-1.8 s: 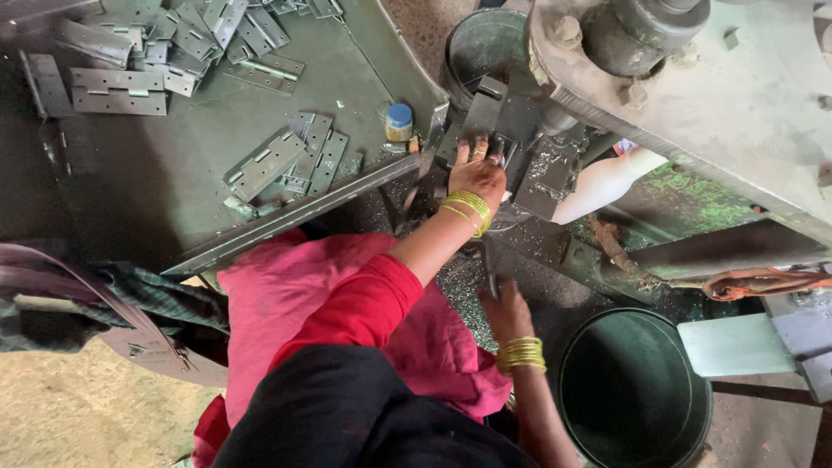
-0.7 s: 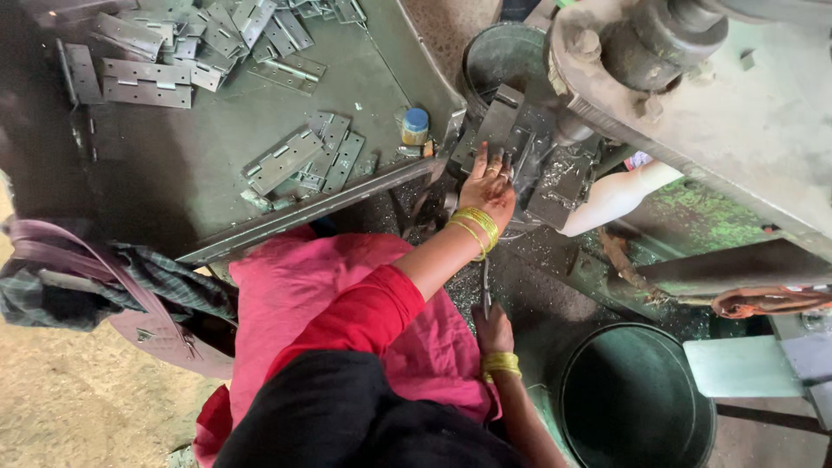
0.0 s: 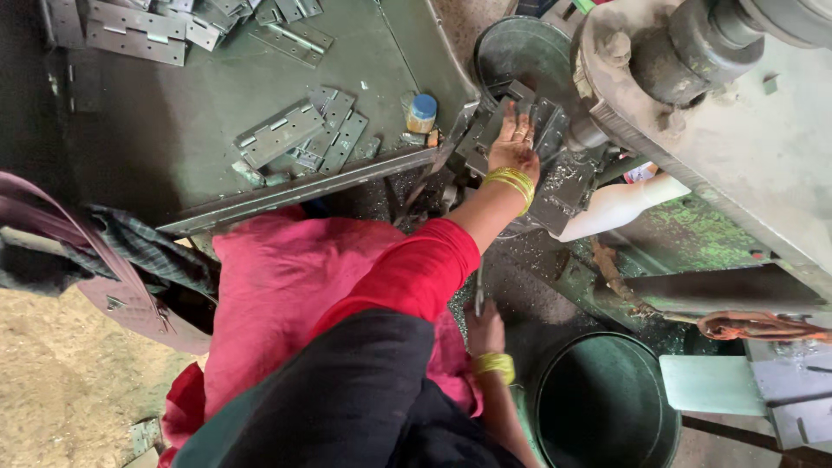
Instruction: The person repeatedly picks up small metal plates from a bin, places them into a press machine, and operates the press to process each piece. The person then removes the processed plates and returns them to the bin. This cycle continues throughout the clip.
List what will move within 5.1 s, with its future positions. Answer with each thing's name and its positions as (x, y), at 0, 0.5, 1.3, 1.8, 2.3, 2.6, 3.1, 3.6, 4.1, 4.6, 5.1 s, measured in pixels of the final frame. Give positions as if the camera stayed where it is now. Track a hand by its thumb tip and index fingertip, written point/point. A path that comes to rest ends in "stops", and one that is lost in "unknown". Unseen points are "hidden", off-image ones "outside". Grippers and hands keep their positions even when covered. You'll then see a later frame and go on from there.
metal press lever: (480, 294) (507, 298) (507, 298) (507, 298) (507, 298) (507, 298) (507, 298) (507, 298) (507, 298) (504, 279) (497, 278)
steel butt hinge: (278, 134) (278, 134) (276, 127) (274, 128) (290, 121) (290, 115) (269, 110) (245, 108) (427, 117) (521, 186) (536, 155)
left hand: (529, 154)/(527, 124) (334, 142)/(334, 126) (282, 143)/(244, 105) (287, 133)/(239, 111) (304, 105)/(270, 90) (302, 119)/(286, 78) (278, 124)/(259, 102) (265, 114)/(234, 91) (402, 126)/(413, 114) (500, 201)/(518, 179) (509, 187)/(498, 179)
right hand: (470, 302)/(481, 303) (530, 289)/(541, 286) (529, 274)/(536, 269) (525, 278)/(534, 274) (527, 282)/(535, 277) (528, 285)/(535, 281) (533, 288)/(540, 284) (528, 286)/(536, 283) (524, 290)/(530, 286) (497, 287)/(512, 279) (486, 297)/(494, 302)

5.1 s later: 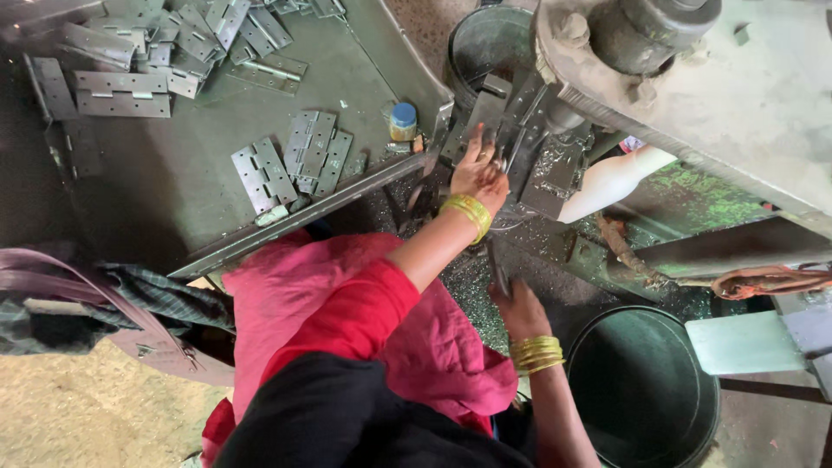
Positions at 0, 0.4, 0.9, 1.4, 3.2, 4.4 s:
metal press lever: (501, 273) (494, 281) (496, 279) (495, 271) (486, 284) (503, 280)
steel butt hinge: (515, 146) (514, 146) (519, 124) (512, 144) (521, 138) (528, 117)
left hand: (493, 182)/(483, 175) (493, 184)/(493, 167) (496, 152)/(494, 121) (493, 186)/(489, 164) (516, 156)/(525, 154) (446, 180)/(446, 162)
right hand: (493, 293)/(503, 296) (484, 297)/(498, 300) (484, 300)/(498, 303) (511, 280)/(548, 259) (479, 296)/(492, 301) (499, 302)/(515, 292)

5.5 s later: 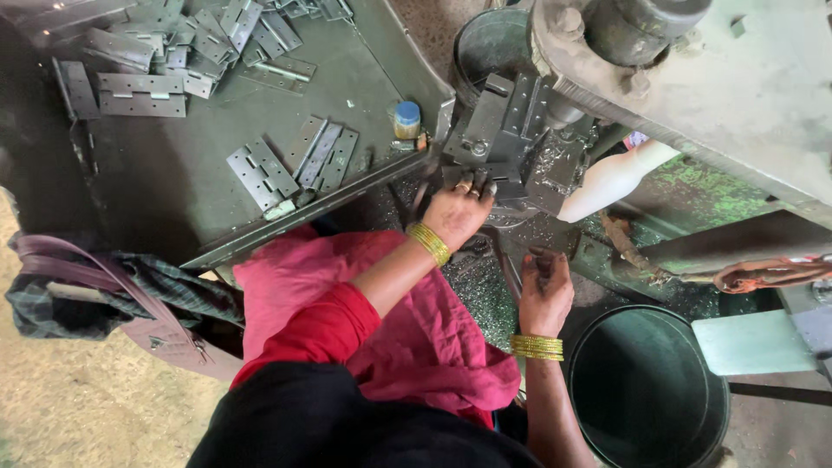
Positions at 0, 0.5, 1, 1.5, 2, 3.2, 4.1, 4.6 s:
metal press lever: (510, 273) (510, 273) (488, 291) (495, 283) (504, 274) (513, 266) (487, 282) (491, 282)
steel butt hinge: (484, 179) (509, 182) (512, 165) (515, 145) (525, 125) (510, 170) (515, 146) (519, 143)
left hand: (485, 191)/(492, 178) (489, 202)/(495, 179) (486, 181)/(489, 167) (496, 177)/(496, 158) (503, 153)/(503, 133) (499, 194)/(511, 175) (499, 183)/(499, 167) (497, 166)/(497, 153)
right hand: (528, 259)/(534, 252) (518, 266)/(530, 255) (481, 303)/(492, 301) (489, 293)/(500, 296) (488, 296)/(506, 296) (533, 248)/(543, 236) (477, 295)/(489, 298) (482, 291)/(497, 295)

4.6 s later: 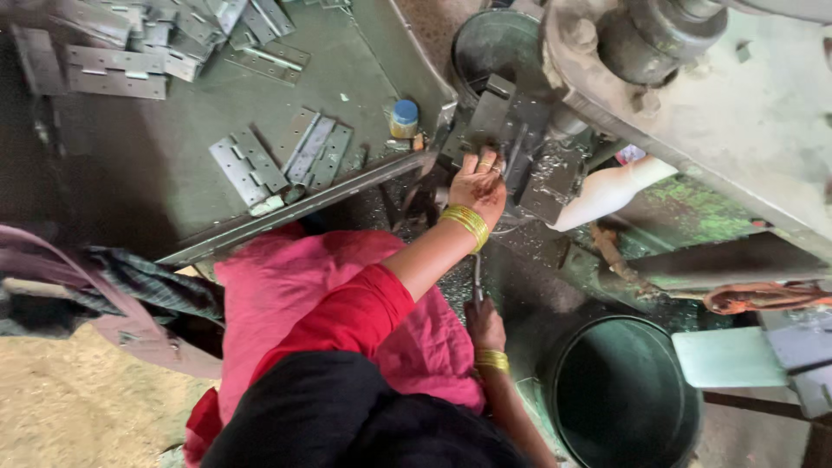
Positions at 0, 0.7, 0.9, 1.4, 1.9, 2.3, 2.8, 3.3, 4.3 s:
steel butt hinge: (515, 153) (518, 126) (520, 124) (516, 128) (516, 128) (516, 128) (516, 128) (516, 128) hidden
steel butt hinge: (303, 143) (303, 143) (303, 143) (305, 136) (331, 133) (455, 181) (498, 175) (506, 174) (520, 135)
left hand: (491, 174)/(491, 161) (497, 150)/(493, 120) (497, 154)/(496, 127) (293, 146)/(289, 146) (343, 150)/(320, 129) (435, 156)/(439, 143) (486, 196)/(486, 186) (484, 198)/(484, 185) (495, 165)/(497, 147)
right hand: (467, 296)/(482, 301) (474, 304)/(487, 305) (461, 305)/(473, 307) (526, 279)/(535, 271) (504, 291)/(532, 282) (483, 283)/(502, 270) (472, 294)/(494, 276) (470, 305)/(481, 311) (463, 299)/(476, 306)

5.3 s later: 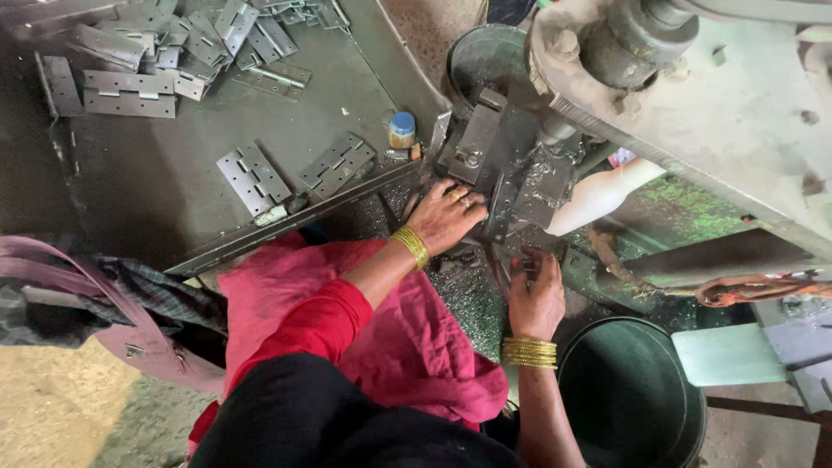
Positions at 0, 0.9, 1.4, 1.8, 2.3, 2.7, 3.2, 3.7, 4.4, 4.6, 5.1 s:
metal press lever: (501, 273) (477, 283) (482, 287) (481, 289) (486, 288) (502, 283) (502, 283) (490, 261) (475, 280) (471, 288) (484, 277)
steel butt hinge: (491, 202) (505, 151) (514, 151) (519, 138) (523, 124) (511, 120) (511, 120) (511, 120) hidden hidden hidden
steel butt hinge: (337, 164) (337, 164) (337, 164) (337, 164) (337, 164) (321, 159) (341, 135) (491, 174) (495, 137) (487, 142) (499, 127)
left hand: (478, 220)/(488, 207) (467, 174)/(464, 170) (489, 184)/(485, 177) (497, 170)/(499, 141) (503, 150)/(498, 124) (337, 166)/(313, 138) (344, 143)/(335, 127) (485, 207)/(494, 182) (484, 177)/(478, 167) (482, 188)/(480, 168) (471, 135)/(479, 116)
right hand: (517, 264)/(530, 252) (469, 296)/(481, 297) (470, 299)/(484, 298) (470, 297)/(483, 297) (470, 299)/(483, 300) (519, 268)/(531, 258) (533, 251)/(546, 244) (495, 269)/(509, 256) (467, 296)/(479, 298) (465, 297)/(477, 294) (470, 298)/(480, 301)

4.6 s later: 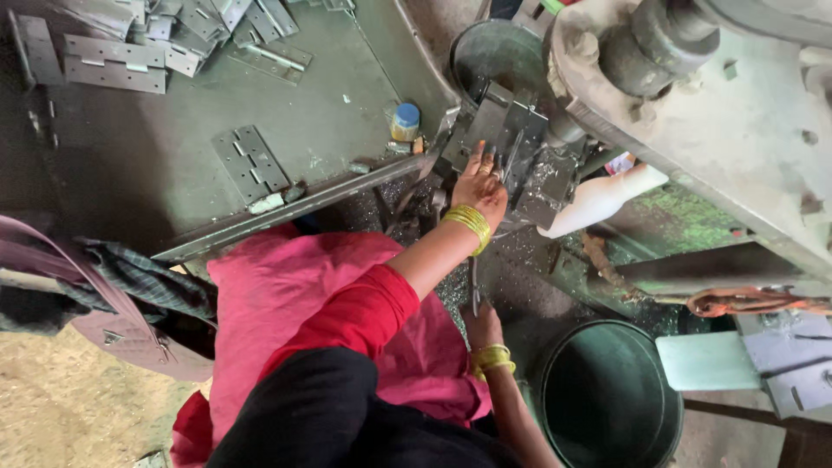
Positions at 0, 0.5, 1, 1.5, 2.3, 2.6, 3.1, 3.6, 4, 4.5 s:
metal press lever: (474, 294) (489, 284) (493, 284) (505, 288) (491, 287) (482, 290) (495, 290) (489, 298) stops
steel butt hinge: (512, 151) (522, 136) (522, 156) (546, 177) (518, 171) (519, 168) (530, 154) (530, 138) stops
steel butt hinge: (250, 164) (250, 164) (250, 164) (250, 164) (250, 164) (250, 164) (250, 164) (250, 164) (250, 164) (284, 129)
left hand: (498, 196)/(496, 175) (489, 140)/(499, 122) (494, 196)/(500, 169) (540, 202)/(546, 186) (498, 197)/(494, 190) (509, 189)/(503, 188) (508, 185)/(507, 163) (508, 168)/(507, 148) (412, 168)/(417, 155) (285, 137)/(262, 126)
right hand: (468, 303)/(480, 301) (473, 305)/(482, 308) (508, 287)/(525, 278) (497, 293)/(516, 281) (480, 297)/(490, 302) (477, 301)/(486, 310) (481, 308)/(489, 310) (476, 314)/(487, 315) (491, 311)/(507, 298) (528, 276)/(542, 271)

